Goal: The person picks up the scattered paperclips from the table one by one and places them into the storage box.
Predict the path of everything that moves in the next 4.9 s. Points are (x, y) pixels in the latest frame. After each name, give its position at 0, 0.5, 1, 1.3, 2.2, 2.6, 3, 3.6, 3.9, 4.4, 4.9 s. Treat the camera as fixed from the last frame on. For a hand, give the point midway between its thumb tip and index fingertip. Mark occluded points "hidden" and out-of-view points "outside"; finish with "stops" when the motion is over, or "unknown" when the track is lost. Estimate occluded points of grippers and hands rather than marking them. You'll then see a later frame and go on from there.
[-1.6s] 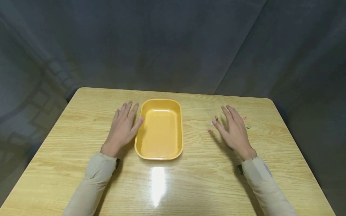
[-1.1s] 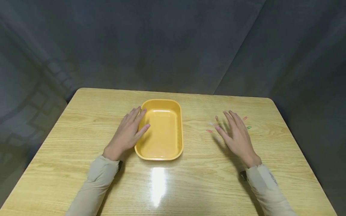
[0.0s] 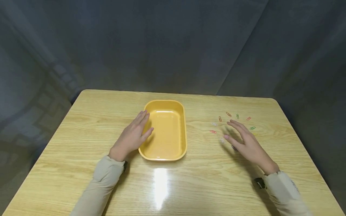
blue paperclip: (234, 148) (234, 148) (234, 148) (234, 148) (234, 148) (233, 147) (233, 149) (232, 145) (229, 143) (222, 138) (212, 135)
right hand: (229, 130) (231, 135) (232, 140) (233, 145) (236, 149) (236, 149) (237, 152) (236, 148) (234, 146) (226, 142) (215, 138)

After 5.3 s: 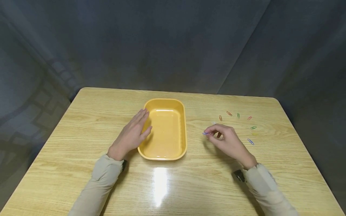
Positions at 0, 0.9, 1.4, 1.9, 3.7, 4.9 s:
blue paperclip: (205, 133) (184, 128) (177, 127) (170, 128) (162, 135) (165, 137)
right hand: (208, 136) (188, 130) (180, 130) (173, 130) (163, 135) (174, 128)

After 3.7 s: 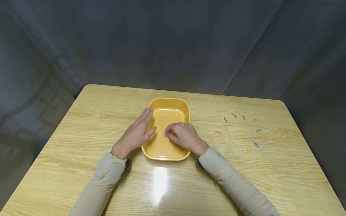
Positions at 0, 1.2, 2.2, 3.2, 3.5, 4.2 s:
right hand: (167, 135) (178, 128) (209, 131) (227, 136) (227, 140) (229, 143)

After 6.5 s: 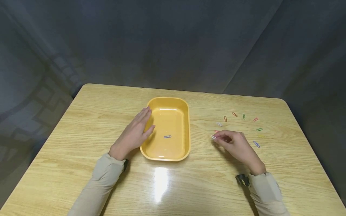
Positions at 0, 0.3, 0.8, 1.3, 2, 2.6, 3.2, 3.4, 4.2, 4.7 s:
white paperclip: (214, 137) (207, 133) (193, 130) (181, 132) (169, 136) (162, 139) (163, 142) (163, 142) (165, 142) (166, 142)
right hand: (217, 141) (210, 136) (195, 133) (183, 134) (170, 138) (165, 141) (165, 143) (166, 144) (165, 141) (167, 137)

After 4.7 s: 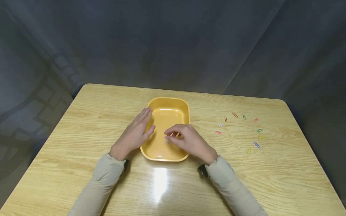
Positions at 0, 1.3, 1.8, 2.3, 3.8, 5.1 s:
right hand: (168, 137) (194, 128) (203, 128) (211, 129) (221, 134) (221, 135)

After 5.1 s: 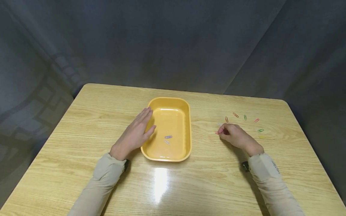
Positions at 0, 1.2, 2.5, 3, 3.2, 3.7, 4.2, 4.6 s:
pink paperclip: (218, 133) (218, 134) (207, 127) (197, 126) (193, 126) (182, 128) (175, 130) (171, 131)
right hand: (222, 135) (222, 136) (210, 130) (199, 129) (195, 130) (184, 131) (177, 132) (174, 133)

